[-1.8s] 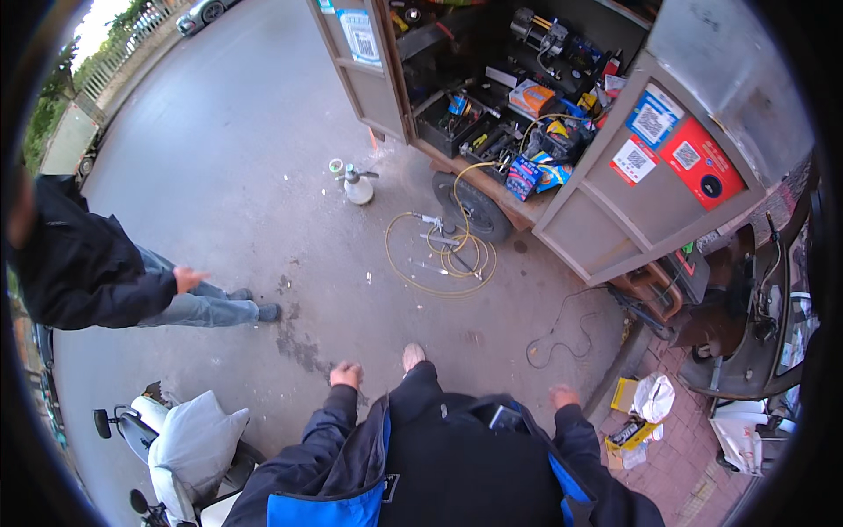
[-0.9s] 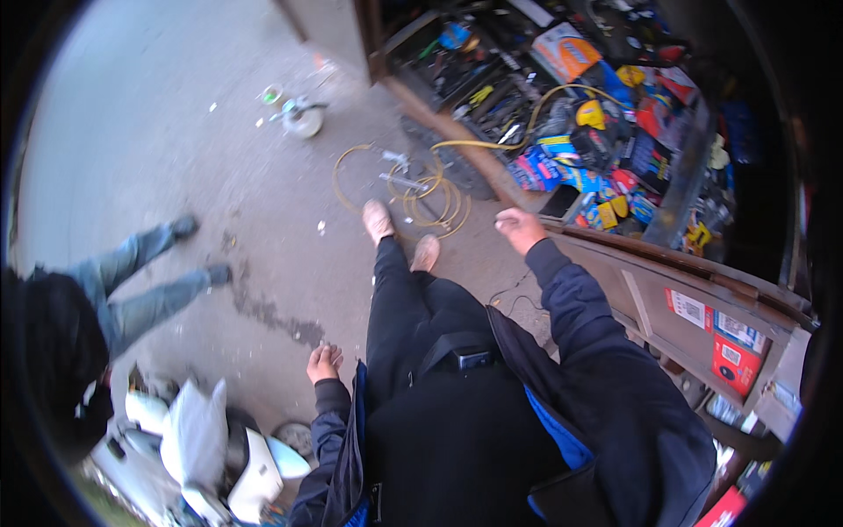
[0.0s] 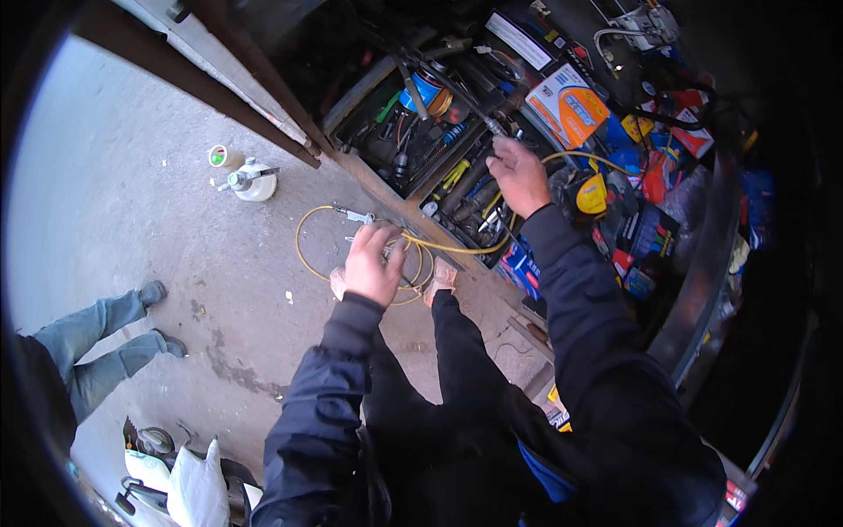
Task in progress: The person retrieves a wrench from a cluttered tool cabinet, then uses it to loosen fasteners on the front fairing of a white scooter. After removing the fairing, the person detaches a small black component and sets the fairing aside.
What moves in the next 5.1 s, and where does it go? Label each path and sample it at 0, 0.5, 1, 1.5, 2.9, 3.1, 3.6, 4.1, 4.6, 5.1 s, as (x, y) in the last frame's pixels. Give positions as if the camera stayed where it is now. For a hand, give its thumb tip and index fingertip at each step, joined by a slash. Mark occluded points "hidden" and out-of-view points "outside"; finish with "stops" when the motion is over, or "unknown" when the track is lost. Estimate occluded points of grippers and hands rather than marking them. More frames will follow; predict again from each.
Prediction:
long T-handle socket wrench: (461, 97) (444, 83) (423, 107) (439, 121) stops
left hand: (400, 243)/(397, 235) (431, 181)/(416, 187) (424, 187)/(410, 190) (423, 187)/(409, 191) (420, 184)/(407, 189) (422, 181)/(408, 187) (423, 241)/(431, 204) (468, 246)/(463, 212) (496, 252)/(489, 222) (474, 213)/(461, 188)
right hand: (490, 160)/(496, 140) (468, 127)/(472, 100) (449, 142)/(447, 127) (404, 95)/(429, 75) (448, 87)/(462, 74) (543, 97)/(541, 82) (515, 167)/(511, 141) (537, 190)/(535, 191) (509, 167)/(492, 153) (502, 208)/(489, 193)

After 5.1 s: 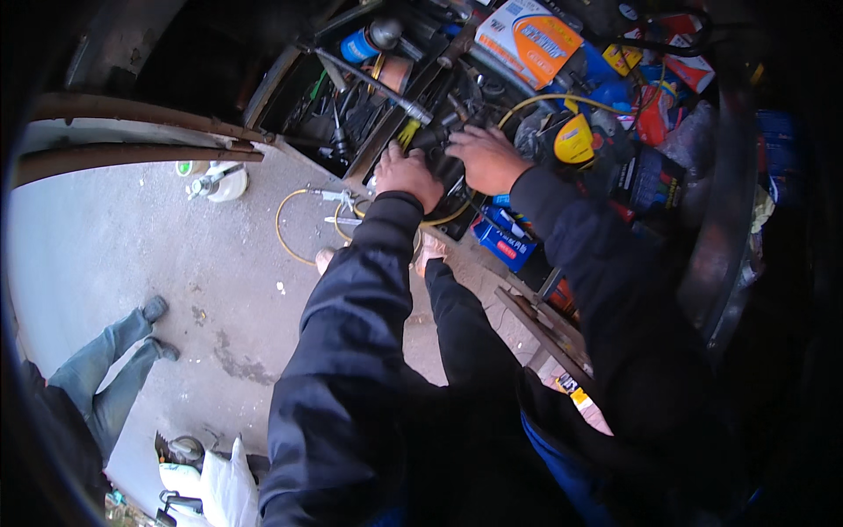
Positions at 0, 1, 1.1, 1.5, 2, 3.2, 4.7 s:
left hand: (435, 179)/(418, 152) (414, 185)/(412, 156) (413, 189)/(414, 161) (400, 203)/(411, 187) (433, 199)/(434, 184) (464, 212)/(451, 190) (297, 288)/(287, 270)
right hand: (468, 168)/(452, 153) (462, 302)/(493, 276) (485, 274)/(519, 257) (487, 267)/(521, 251) (507, 270)/(534, 249) (491, 262)/(513, 236) (453, 297)/(472, 259)

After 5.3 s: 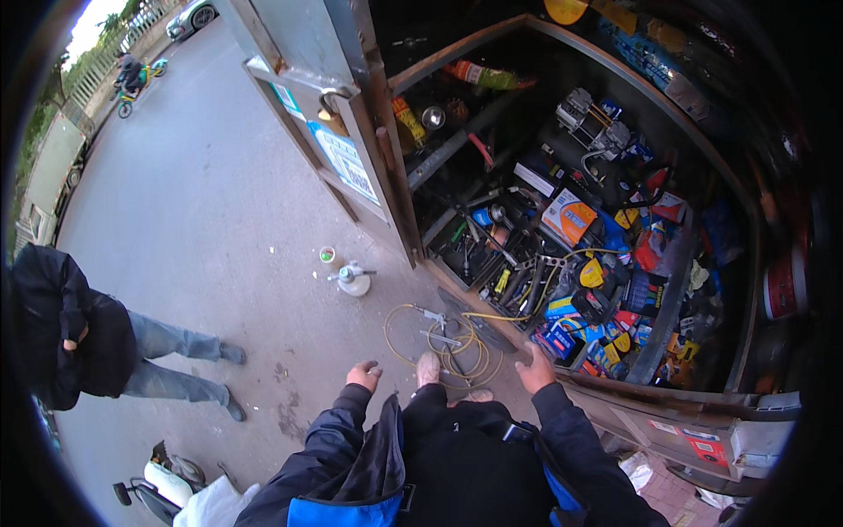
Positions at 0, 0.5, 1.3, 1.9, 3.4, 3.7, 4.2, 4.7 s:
left hand: (380, 368)/(374, 363) (373, 404)/(374, 402) (357, 474)/(359, 469) (341, 469)/(344, 466) (400, 512)/(400, 509) (483, 493)/(482, 494) outside outside
right hand: (517, 364)/(527, 342) (514, 383)/(522, 364) (507, 438)/(511, 423) (503, 513)/(507, 508) outside outside outside outside

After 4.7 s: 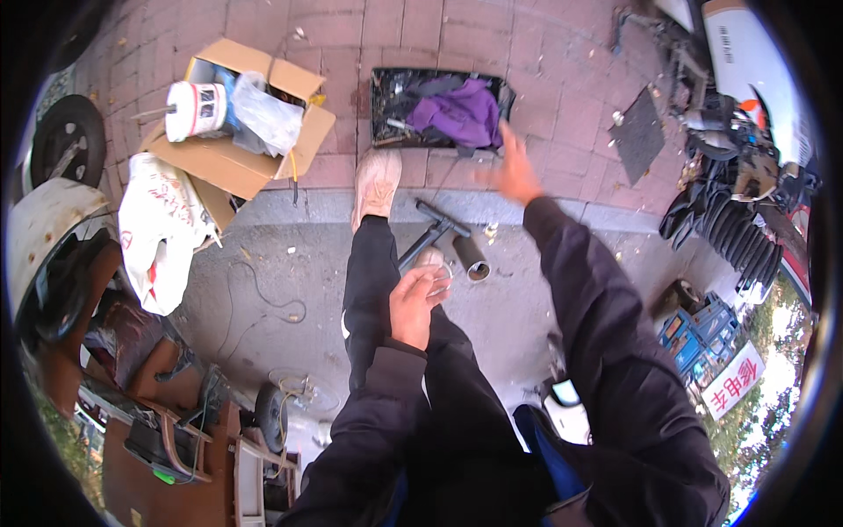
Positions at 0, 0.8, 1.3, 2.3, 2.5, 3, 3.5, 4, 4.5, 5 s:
flat steel pry bar: (303, 398) (303, 398) (303, 398) (303, 398) (303, 398) (303, 398) (303, 398) (303, 398) (303, 398) (288, 367)
purple cloth with black straps: (456, 112) (415, 163) (511, 114) (450, 112) stops
left hand: (428, 275)/(437, 267) (424, 241)/(431, 235) (421, 242)/(428, 237) (374, 437)/(373, 428) (404, 425)/(405, 412) (431, 450)/(430, 446) (429, 458)/(427, 456) (371, 457)/(369, 454) (341, 453)/(333, 448) (344, 460)/(333, 455)
right hand: (475, 177)/(505, 121) (445, 188)/(451, 163) (519, 143)/(533, 118) (464, 360)/(462, 340) (444, 381)/(442, 364) (354, 446)/(343, 437) (319, 438)/(311, 431) (304, 434)/(298, 427) (311, 397)/(306, 392) (277, 360)/(274, 357)

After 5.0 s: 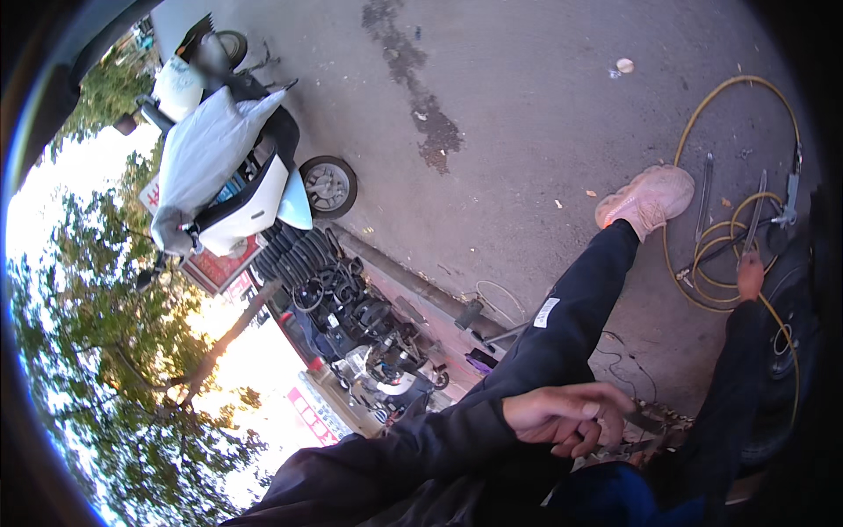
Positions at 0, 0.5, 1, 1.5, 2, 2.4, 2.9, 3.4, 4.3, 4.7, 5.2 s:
flat steel pry bar: (756, 215) (735, 353) (395, 507) outside outside outside hidden hidden hidden hidden hidden
left hand: (595, 404)/(629, 404) (590, 374)/(609, 371) (346, 448)/(374, 448) (296, 504)/(322, 505) outside unknown
right hand: (747, 253)/(746, 259) (712, 372)/(707, 371) outside/(444, 526) outside outside outside unknown

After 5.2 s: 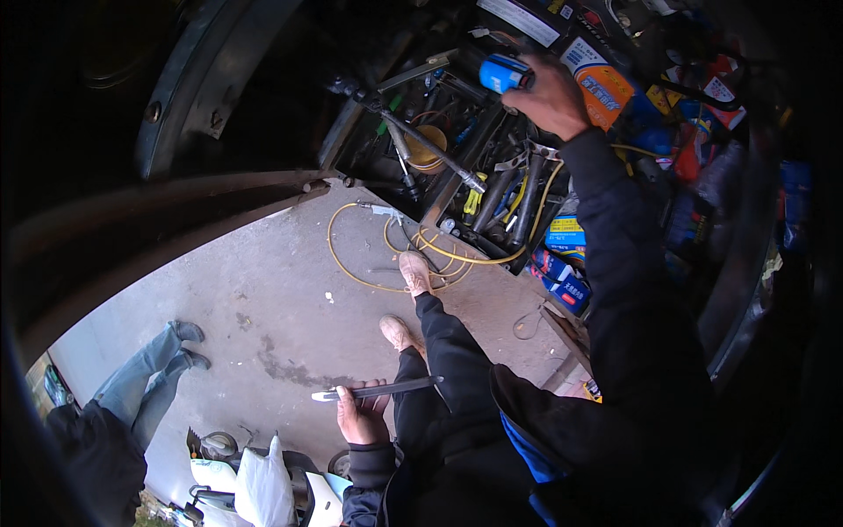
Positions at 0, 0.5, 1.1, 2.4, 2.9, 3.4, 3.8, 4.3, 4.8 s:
flat steel pry bar: (378, 389) (376, 388) (381, 387) (371, 391) (378, 403) (396, 390) (400, 385) (396, 385) (410, 379)
blue can with silver top: (504, 75) (488, 99) (463, 118) stops
left hand: (339, 390)/(359, 386) (334, 387)/(356, 384) (337, 386)/(361, 382) (329, 386)/(351, 384) (339, 399)/(363, 386) (330, 394)/(354, 380) (337, 391)/(360, 377) (336, 389)/(358, 376) (351, 379)/(373, 367)
right hand: (504, 96)/(519, 58) (495, 110)/(506, 78) (487, 166)/(501, 134) (675, 205)/(667, 189) (410, 415)/(415, 403) (459, 321)/(462, 294) (501, 197)/(505, 163) (541, 173)/(549, 162) (463, 241)/(484, 203)

